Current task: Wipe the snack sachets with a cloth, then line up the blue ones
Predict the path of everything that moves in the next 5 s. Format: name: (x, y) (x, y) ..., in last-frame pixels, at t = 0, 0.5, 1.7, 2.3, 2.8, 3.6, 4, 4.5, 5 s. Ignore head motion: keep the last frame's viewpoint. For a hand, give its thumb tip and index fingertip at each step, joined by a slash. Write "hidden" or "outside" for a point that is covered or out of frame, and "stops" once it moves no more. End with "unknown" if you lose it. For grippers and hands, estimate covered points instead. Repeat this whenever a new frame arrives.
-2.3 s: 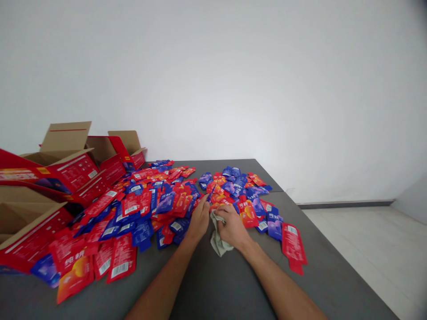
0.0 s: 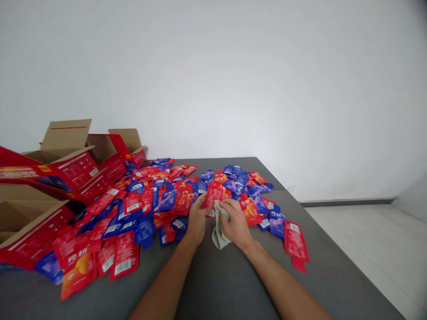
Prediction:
pale green cloth: (219, 232) (216, 233) (223, 231) (225, 228) (225, 228) (221, 235) (226, 226) (218, 227) (217, 231)
red snack sachet: (213, 198) (211, 216) hidden hidden hidden hidden hidden hidden hidden
red snack sachet: hidden hidden (222, 196) (227, 194) (227, 195) (224, 199) (222, 212) (214, 200) (217, 200)
left hand: (212, 210)/(209, 192) (216, 204)/(221, 204) (204, 187)/(205, 179) (222, 201)/(224, 202) (222, 201)/(223, 201) (221, 219)/(220, 198) (222, 222)/(225, 201) (209, 205)/(205, 194) (214, 203)/(217, 200)
right hand: (224, 213)/(217, 204) (220, 214)/(213, 205) (229, 213)/(222, 205) (234, 210)/(228, 205) (233, 210)/(227, 205) (222, 217)/(213, 209) (233, 206)/(226, 196) (224, 212)/(218, 201) (220, 213)/(212, 205)

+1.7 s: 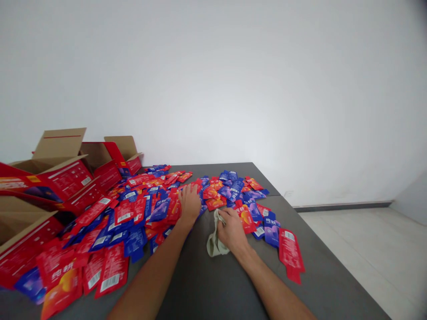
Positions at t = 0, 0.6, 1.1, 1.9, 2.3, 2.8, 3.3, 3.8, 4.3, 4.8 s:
red snack sachet: (216, 204) (221, 202) (220, 203) (215, 208) (212, 222) (204, 210) (208, 209) (207, 213) (194, 188) hidden
left hand: (198, 195)/(199, 186) (217, 209)/(218, 210) (216, 209)/(218, 209) (213, 228)/(213, 206) (214, 232)/(217, 210) (201, 213)/(197, 203) (206, 212)/(210, 208) (208, 214)/(212, 206) (196, 195)/(195, 185) (217, 203)/(218, 188)
right hand: (222, 221)/(215, 214) (227, 219)/(221, 214) (227, 218)/(221, 213) (215, 226)/(205, 218) (226, 214)/(219, 204) (216, 221)/(210, 210) (212, 222)/(204, 214) (214, 225)/(205, 218) (218, 223)/(210, 214) (224, 219)/(217, 214)

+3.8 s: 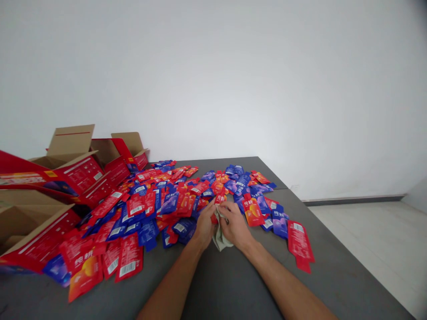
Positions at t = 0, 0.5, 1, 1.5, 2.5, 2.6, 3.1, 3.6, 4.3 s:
red snack sachet: (218, 204) (203, 181) hidden hidden hidden hidden hidden hidden hidden
red snack sachet: hidden hidden hidden (229, 193) (216, 207) (215, 208) (217, 204) (219, 211) (219, 208)
left hand: (217, 207)/(220, 199) (204, 188)/(203, 179) (224, 196)/(225, 182) (226, 197)/(224, 193) (219, 220)/(220, 198) (218, 221)/(220, 197) (222, 222)/(220, 197) (226, 221)/(228, 204) (221, 222)/(224, 200)
right hand: (223, 217)/(214, 210) (226, 215)/(219, 207) (233, 212)/(226, 207) (235, 210)/(228, 205) (231, 210)/(225, 202) (230, 210)/(224, 203) (223, 213)/(214, 207) (231, 206)/(223, 200) (228, 208)/(221, 201)

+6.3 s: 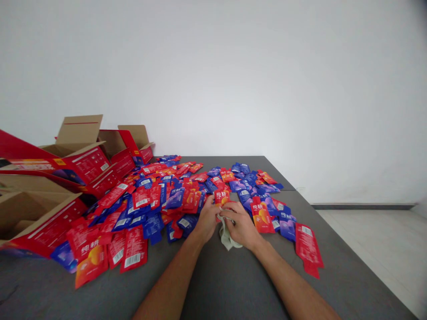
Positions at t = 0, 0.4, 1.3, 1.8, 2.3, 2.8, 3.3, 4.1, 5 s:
pale green cloth: (228, 236) (231, 227) (231, 231) (234, 226) (234, 225) (232, 227) (231, 229) (228, 231) (226, 231)
red snack sachet: (222, 198) (227, 208) hidden hidden hidden hidden hidden hidden hidden
red snack sachet: hidden hidden (223, 203) (234, 197) (225, 200) (228, 203) (227, 204) (225, 201) (224, 202)
left hand: (224, 210)/(222, 196) (230, 221)/(232, 199) (212, 194)/(204, 187) (234, 203)/(232, 201) (226, 204)/(226, 199) (234, 221)/(233, 195) (227, 222)/(232, 196) (224, 218)/(227, 194) (220, 198)/(228, 197)
right hand: (227, 218)/(217, 217) (236, 207)/(230, 200) (234, 211)/(226, 205) (241, 207)/(234, 202) (239, 206)/(233, 199) (235, 207)/(229, 201) (234, 210)/(225, 203) (231, 211)/(224, 206) (230, 211)/(224, 204)

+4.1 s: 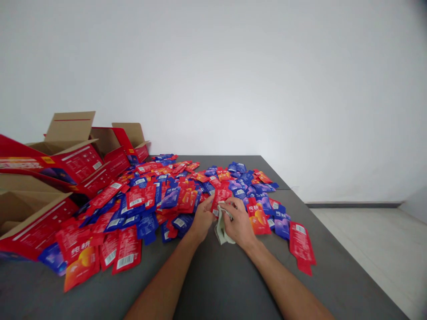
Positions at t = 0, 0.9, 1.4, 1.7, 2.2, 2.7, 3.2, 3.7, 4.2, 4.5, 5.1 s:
pale green cloth: (223, 230) (221, 231) (230, 225) (225, 230) (223, 235) (227, 229) (264, 247) (236, 235) (234, 223) (234, 232) (229, 230)
red snack sachet: (220, 201) (219, 201) (222, 212) (220, 209) hidden hidden hidden hidden hidden hidden hidden
red snack sachet: (258, 218) (258, 218) (258, 218) (258, 218) (258, 218) (258, 218) (253, 208) (225, 203) (225, 212) (222, 214) (218, 205)
left hand: (219, 218)/(223, 193) (216, 198)/(223, 196) (220, 203)/(226, 197) (217, 200)/(224, 195) (210, 195)/(208, 186) (215, 197)/(218, 192) (258, 219)/(254, 224) (227, 211)/(225, 194) (230, 222)/(232, 199) (228, 219)/(227, 195) (217, 206)/(211, 190)
right hand: (226, 210)/(219, 205) (225, 210)/(219, 203) (235, 203)/(230, 196) (229, 209)/(221, 203) (223, 217)/(215, 211) (231, 208)/(231, 200) (265, 217)/(264, 216) (234, 209)/(230, 203) (237, 200)/(229, 192) (230, 207)/(221, 200) (230, 209)/(228, 204)

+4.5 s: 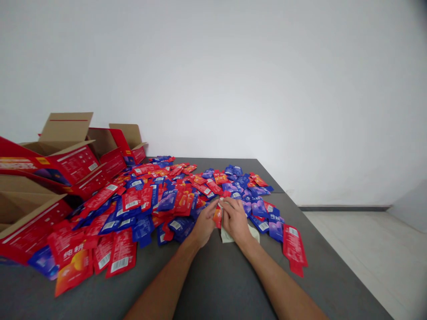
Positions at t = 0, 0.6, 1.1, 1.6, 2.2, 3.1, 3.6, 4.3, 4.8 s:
pale green cloth: (229, 234) (224, 232) (221, 239) (226, 230) (223, 242) (240, 234) (235, 229) (233, 229) (229, 234)
red snack sachet: (218, 216) (214, 207) (215, 201) (220, 215) (218, 202) (216, 206) (216, 206) hidden hidden
blue snack sachet: hidden hidden hidden hidden hidden hidden (232, 204) (224, 210) (221, 213)
left hand: (224, 221)/(223, 198) (213, 208)/(207, 193) (210, 199)/(216, 195) (219, 205)/(226, 203) (217, 205)/(219, 196) (241, 210)/(242, 202) (236, 211)/(238, 206) (227, 225)/(229, 202) (224, 225)/(228, 200)
right hand: (226, 209)/(217, 203) (225, 212)/(223, 207) (216, 219)/(209, 215) (231, 208)/(224, 201) (220, 220)/(211, 219) (245, 209)/(242, 209) (238, 208)/(236, 205) (235, 206)/(230, 200) (229, 213)/(218, 205)

